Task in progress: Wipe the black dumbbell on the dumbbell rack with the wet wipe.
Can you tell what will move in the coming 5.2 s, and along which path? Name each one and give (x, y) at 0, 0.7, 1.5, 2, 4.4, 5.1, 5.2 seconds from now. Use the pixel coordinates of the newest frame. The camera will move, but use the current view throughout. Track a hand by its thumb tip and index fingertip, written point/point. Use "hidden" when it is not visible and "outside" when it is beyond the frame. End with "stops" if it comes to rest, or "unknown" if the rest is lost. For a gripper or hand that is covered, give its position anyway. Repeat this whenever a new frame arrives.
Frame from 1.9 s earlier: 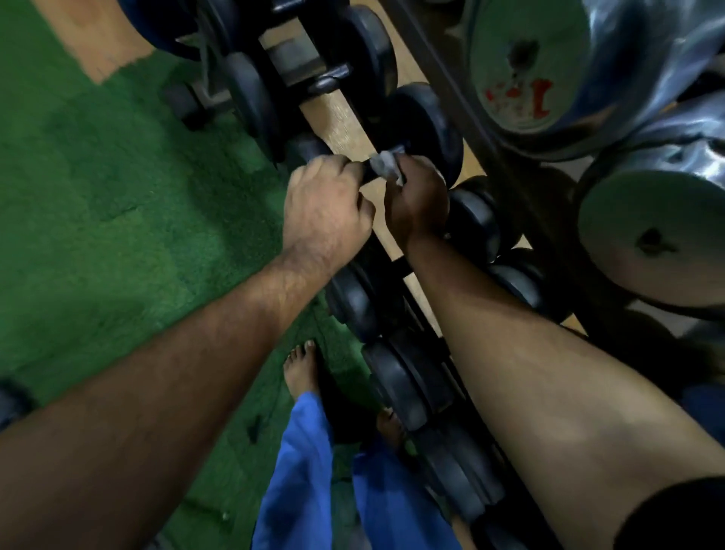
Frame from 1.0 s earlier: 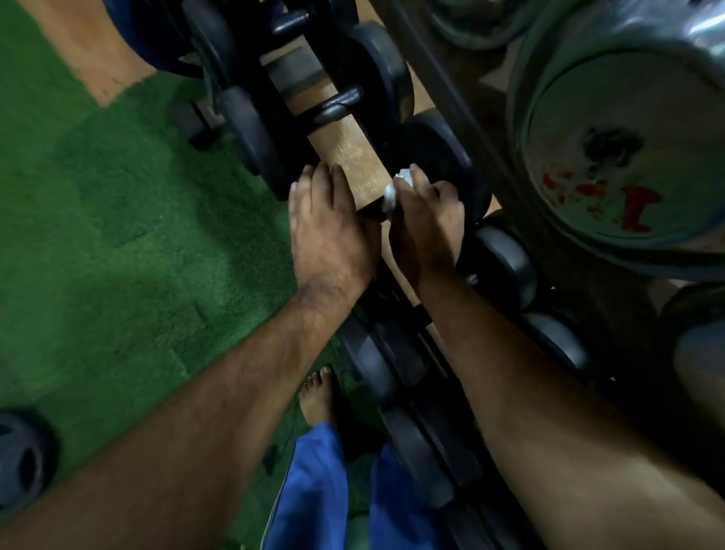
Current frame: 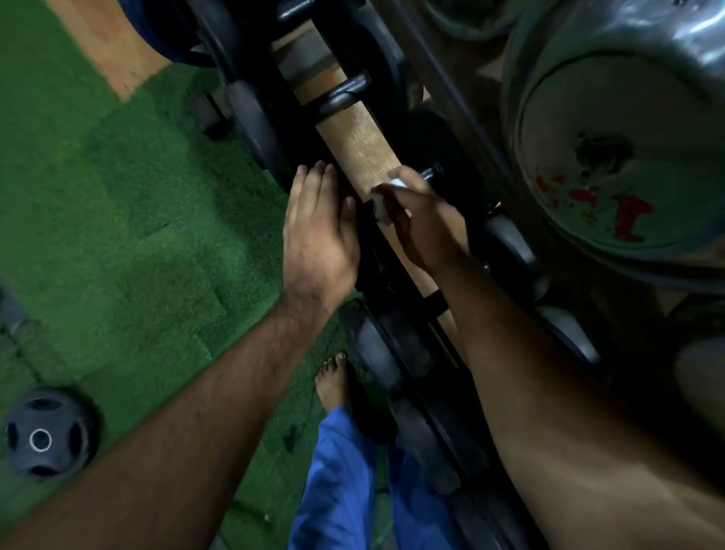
white wet wipe: (395, 185) (431, 168) (408, 170) (409, 192) (394, 209) (364, 123) (340, 103)
left hand: (342, 196)/(325, 168) (354, 195)/(354, 199) (358, 195)/(350, 202) (357, 203)/(351, 200) (370, 207)/(355, 205) (297, 146)/(300, 136) (283, 128)/(283, 119)
right hand: (383, 197)/(377, 191) (388, 178)/(394, 171) (400, 188)/(412, 162) (402, 188)/(407, 194) (384, 221)/(375, 221) (360, 125)/(362, 133) (345, 112)/(347, 116)

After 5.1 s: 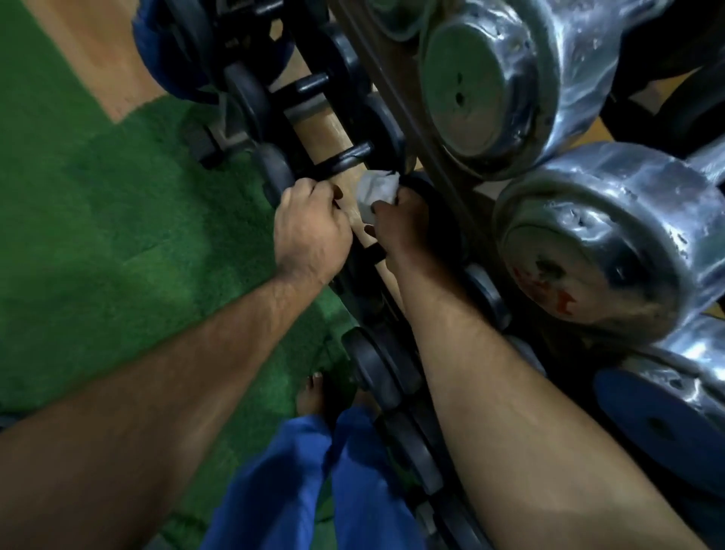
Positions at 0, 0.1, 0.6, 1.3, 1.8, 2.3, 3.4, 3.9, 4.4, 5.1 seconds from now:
white wet wipe: (376, 191) (357, 173) hidden hidden hidden (347, 148) hidden (334, 142) (349, 144) (364, 175)
left hand: (329, 209)/(328, 199) (317, 195)/(315, 185) (285, 171)/(273, 145) (286, 163)/(283, 145) (289, 154)/(279, 139) (286, 158)/(268, 134) (283, 160)/(267, 138) (284, 158)/(267, 137) (289, 167)/(289, 154) (288, 175)/(290, 163)
right hand: (375, 194)/(372, 196) (362, 181)/(361, 182) (309, 186)/(305, 168) (301, 181)/(296, 168) (313, 177)/(308, 166) (345, 161)/(337, 150) (309, 160)/(317, 166) (306, 157)/(314, 162) (359, 160)/(354, 140) (359, 177)/(362, 174)

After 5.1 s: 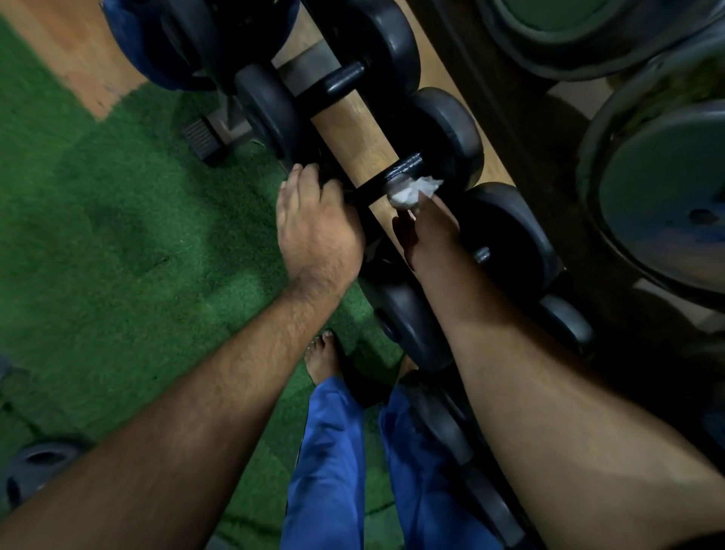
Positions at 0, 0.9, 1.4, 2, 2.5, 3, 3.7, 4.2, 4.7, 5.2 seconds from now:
white wet wipe: (412, 191) (390, 183) (362, 181) (385, 182) (404, 183) (408, 181) (403, 199) (427, 200) (384, 168) (387, 201)
left hand: (331, 214)/(331, 195) (337, 210)/(334, 202) (337, 208)/(334, 201) (333, 212)/(333, 202) (352, 205)/(347, 198) (368, 171)/(341, 185) (332, 202)/(337, 190) (342, 198)/(350, 182) (353, 181)/(349, 196) (345, 186)/(351, 178)
right hand: (407, 196)/(409, 188) (375, 178)/(370, 188) (363, 197)/(355, 194) (368, 202)/(358, 207) (400, 196)/(397, 189) (396, 185)/(392, 184) (409, 204)/(406, 199) (413, 213)/(411, 206) (400, 180)/(372, 172) (375, 221)/(372, 220)

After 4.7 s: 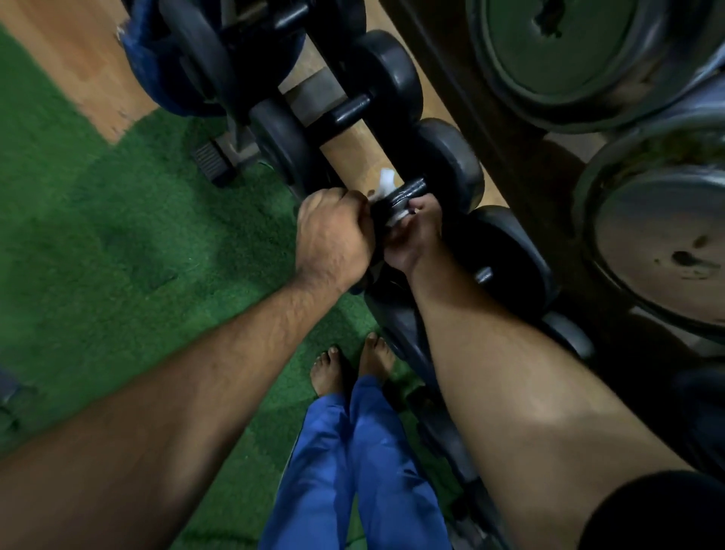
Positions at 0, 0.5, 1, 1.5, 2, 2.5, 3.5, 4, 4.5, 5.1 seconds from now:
white wet wipe: (390, 193) (393, 223) (381, 179) (342, 100) (333, 94) (336, 111) (332, 105) (331, 102) (350, 113) (374, 126)
left hand: (362, 207)/(357, 221) (355, 213)/(360, 205) (331, 177)/(335, 168) (288, 122)/(284, 117) (293, 104)/(288, 102) (294, 103)/(293, 105) (286, 126)/(289, 123) (286, 123)/(291, 126) (281, 124)/(285, 124) (294, 121)/(295, 94)
right hand: (406, 204)/(378, 197) (381, 242)/(379, 241) (378, 193)/(375, 182) (354, 106)/(344, 97) (339, 107)/(334, 82) (341, 109)/(345, 108) (324, 120)/(312, 106) (328, 94)/(340, 102) (331, 115)/(322, 128) (383, 138)/(379, 130)

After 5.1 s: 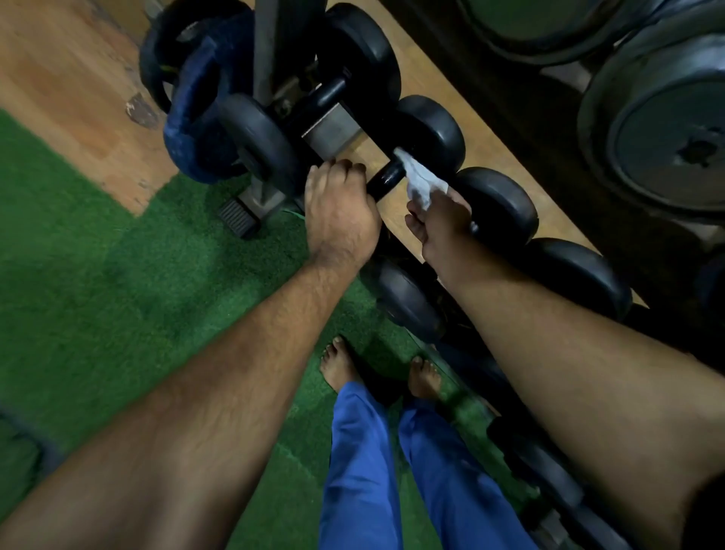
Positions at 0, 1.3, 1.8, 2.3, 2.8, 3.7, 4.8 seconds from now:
white wet wipe: (421, 181) (381, 176) (382, 164) (377, 170) (395, 159) (314, 93) hidden
left hand: (360, 197)/(355, 171) (361, 196)/(364, 195) (361, 194)/(361, 196) (359, 196)/(364, 188) (344, 178)/(346, 168) (286, 126)/(281, 116) (258, 109)/(243, 87)
right hand: (434, 192)/(426, 183) (408, 186)/(403, 182) (406, 169)/(402, 184) (395, 183)/(394, 190) (405, 169)/(402, 171) (318, 116)/(312, 93) (284, 132)/(270, 123)

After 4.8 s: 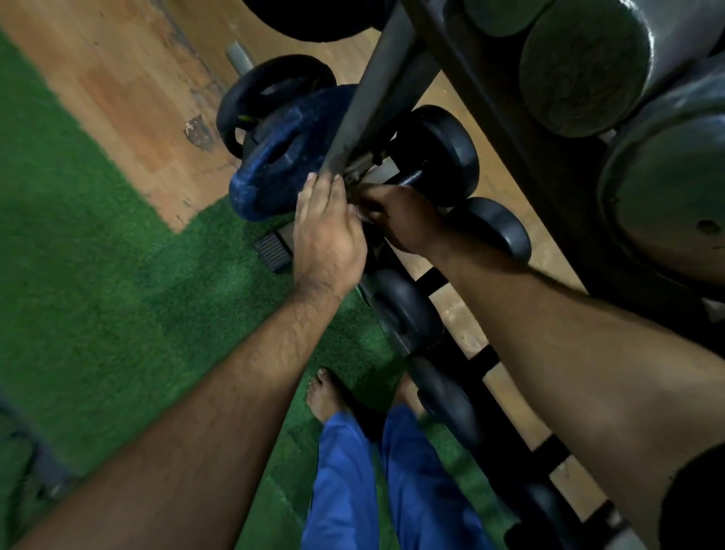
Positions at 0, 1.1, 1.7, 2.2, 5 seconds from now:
left hand: (346, 205)/(331, 175) (367, 219)/(366, 204) (353, 200)/(348, 179) (354, 206)/(348, 182) (355, 208)/(358, 187)
right hand: (358, 215)/(344, 202) (412, 196)/(415, 168) (364, 216)/(344, 199) (412, 210)/(407, 191) (371, 209)/(372, 211)

